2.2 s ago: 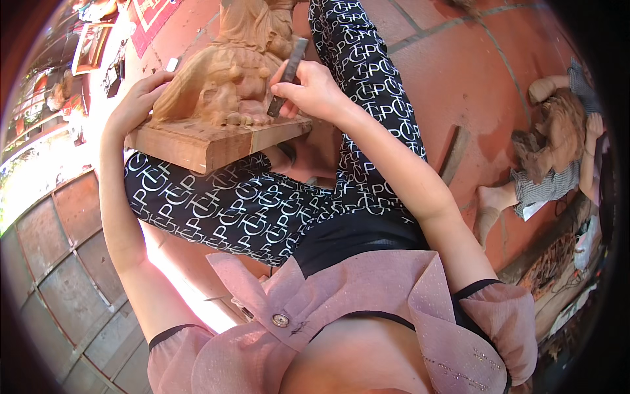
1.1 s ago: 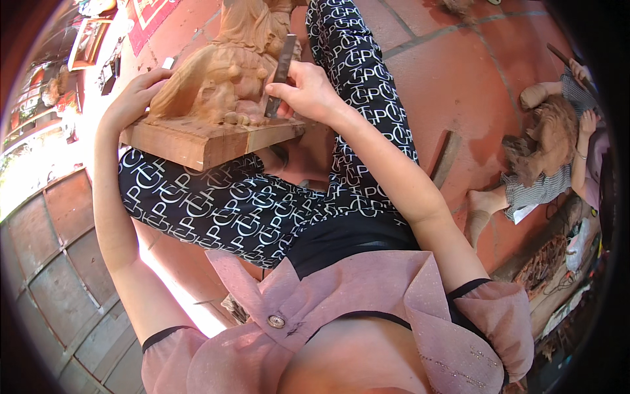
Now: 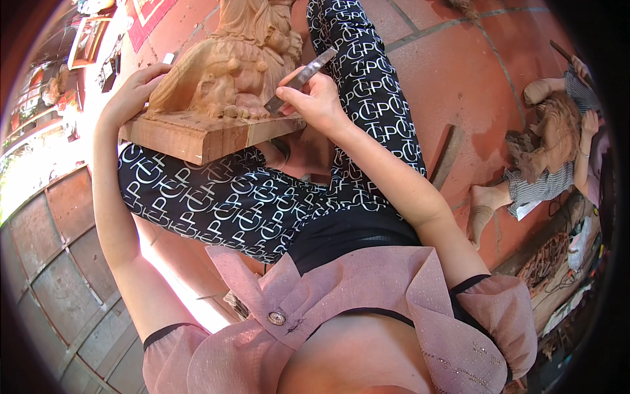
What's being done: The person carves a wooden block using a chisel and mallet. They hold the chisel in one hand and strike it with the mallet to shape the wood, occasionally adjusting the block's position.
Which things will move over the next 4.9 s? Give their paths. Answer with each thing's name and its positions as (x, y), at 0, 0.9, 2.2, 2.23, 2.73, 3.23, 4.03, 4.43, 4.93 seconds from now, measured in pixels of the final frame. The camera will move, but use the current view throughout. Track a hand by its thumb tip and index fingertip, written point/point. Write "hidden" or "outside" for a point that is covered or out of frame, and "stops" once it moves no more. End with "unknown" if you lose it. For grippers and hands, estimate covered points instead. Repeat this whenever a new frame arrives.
flat steel chisel blade: (300, 79) (304, 64) (319, 98) (319, 99) (315, 109) (311, 118) (311, 117) (307, 122) (319, 114)
right hand: (277, 92)/(281, 89) (283, 76)/(284, 73) (299, 101)/(301, 102) (300, 102)/(301, 102) (300, 109)/(297, 109) (296, 111)/(285, 112) (302, 112)/(293, 115) (290, 118)/(279, 123) (308, 109)/(299, 110)

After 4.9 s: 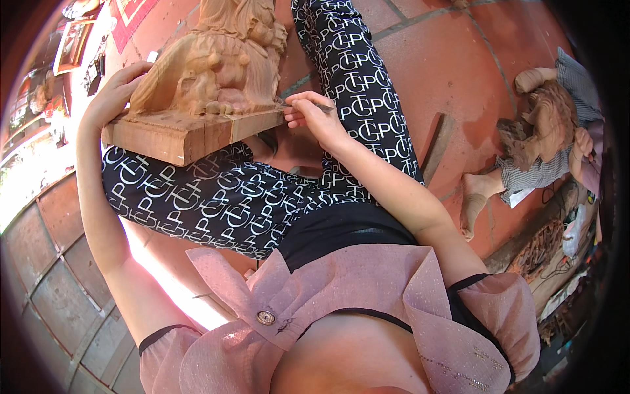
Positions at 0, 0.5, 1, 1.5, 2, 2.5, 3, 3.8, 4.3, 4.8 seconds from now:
flat steel chisel blade: (306, 105) (304, 106) (294, 117) (303, 112) (295, 119) (305, 118) (310, 110) (302, 113) (295, 117) (285, 120)
right hand: (295, 101)/(286, 102) (291, 103)/(283, 107) (279, 110)/(267, 116) (290, 108)/(280, 111) (280, 119)/(268, 121) (288, 112)/(277, 114) (292, 106)/(283, 104) (294, 111)/(287, 114) (273, 112)/(273, 125) (268, 113)/(268, 129)

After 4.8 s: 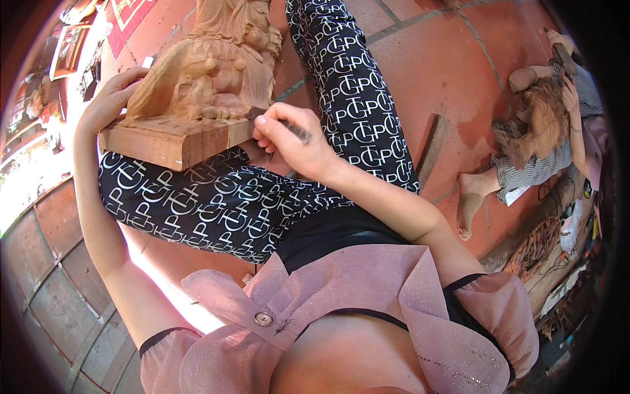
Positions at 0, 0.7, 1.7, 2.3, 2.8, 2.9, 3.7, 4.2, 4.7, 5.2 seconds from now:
flat steel chisel blade: (281, 124) (291, 120) (284, 107) (284, 105) (284, 100) (283, 101) (288, 101) (281, 112) (286, 107) (283, 100)
right hand: (263, 118)/(264, 134) (257, 124)/(260, 135) (275, 94)/(259, 107) (277, 89)/(256, 93) (281, 88)/(265, 91) (276, 92)/(261, 92) (275, 102)/(266, 95) (264, 114)/(263, 109) (270, 107)/(262, 107) (268, 106)/(260, 106)

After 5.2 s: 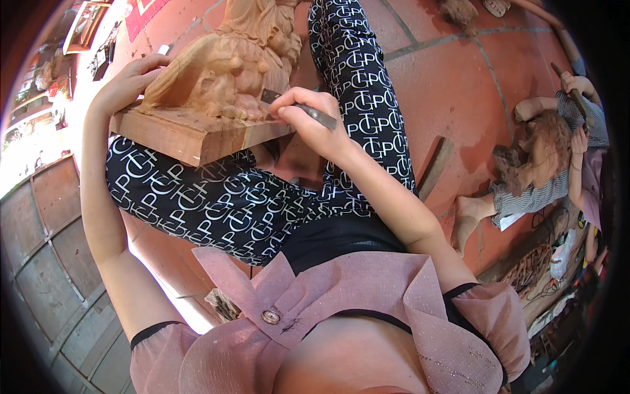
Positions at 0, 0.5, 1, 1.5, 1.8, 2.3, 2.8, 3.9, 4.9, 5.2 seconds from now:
light carved wooden statue on block base: (229, 78) (230, 83) (226, 90) (227, 92) (226, 94) (227, 93) (228, 91) (221, 84) (222, 86) (213, 68)
flat steel chisel blade: (299, 108) (300, 124) (308, 115) (299, 115) (310, 117) (307, 111) (304, 111) (343, 87) (346, 87) (363, 67)
left hand: (164, 71)/(172, 69) (163, 73)/(172, 70) (162, 76)/(171, 72) (164, 77)/(173, 74) (163, 78)/(173, 75) (163, 77)/(173, 75) (165, 76)/(175, 73) (151, 75)/(158, 73) (150, 77)/(156, 73) (141, 58)/(145, 35)
right hand: (285, 112)/(276, 111) (286, 127)/(279, 127) (292, 114)/(280, 113) (286, 116)/(277, 118) (295, 121)/(284, 121) (297, 112)/(283, 104) (296, 109)/(281, 102) (332, 82)/(320, 72) (334, 78)/(322, 75) (343, 66)/(332, 61)

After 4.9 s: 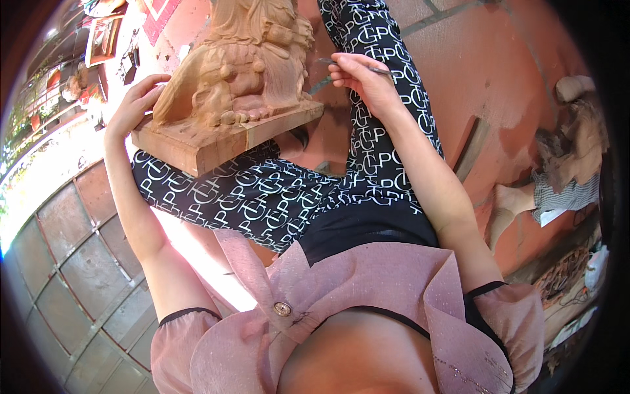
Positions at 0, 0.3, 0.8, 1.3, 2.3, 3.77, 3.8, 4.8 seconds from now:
light carved wooden statue on block base: (232, 83) (210, 74) stops
flat steel chisel blade: (358, 67) (366, 46) (97, 83) (185, 140) (224, 115) hidden hidden hidden
dark-handled chisel: hidden hidden hidden (237, 142) (237, 142) (74, 142) (70, 145) (227, 77)
dark wooden bar mallet: (471, 150) (471, 150) hidden hidden hidden (443, 130) (438, 131) (384, 58)
left hand: (163, 86)/(170, 80) (145, 77)/(143, 57) (54, 93)/(82, 75) (178, 138)/(179, 134) (211, 117)/(212, 118) (77, 151)/(63, 155) (77, 149)/(62, 155) (228, 86)/(229, 67)
right hand: (343, 60)/(333, 57) (343, 47)/(333, 44) (162, 67)/(153, 62) (484, 119)/(490, 113) (473, 151)/(480, 147) (447, 147)/(446, 143) (444, 145)/(443, 141) (403, 134)/(399, 76)

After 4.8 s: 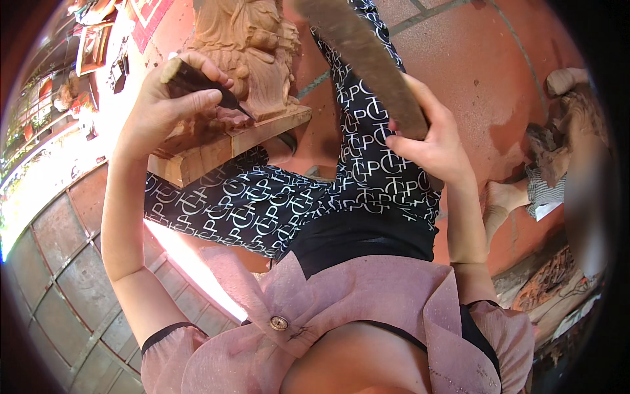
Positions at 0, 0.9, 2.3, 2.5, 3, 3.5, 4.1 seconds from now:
dark-handled chisel: (210, 89) (223, 78) (193, 102) (196, 99) (199, 89) (235, 73) (234, 65)
dark wooden bar mallet: (369, 64) (277, 35) (288, 73) (289, 74) (283, 61) (350, 46) (402, 71)
left hand: (212, 96)/(213, 77) (232, 72)/(229, 59) (194, 114)/(186, 97) (200, 111)/(190, 91) (202, 100)/(200, 78) (238, 91)/(245, 75) (235, 76)/(240, 43)
right hand: (393, 138)/(388, 78) (348, 81)/outside (368, 121)/(333, 48) (372, 121)/(335, 49) (366, 116)/(333, 38) (371, 101)/(358, 20) (398, 119)/(405, 48)

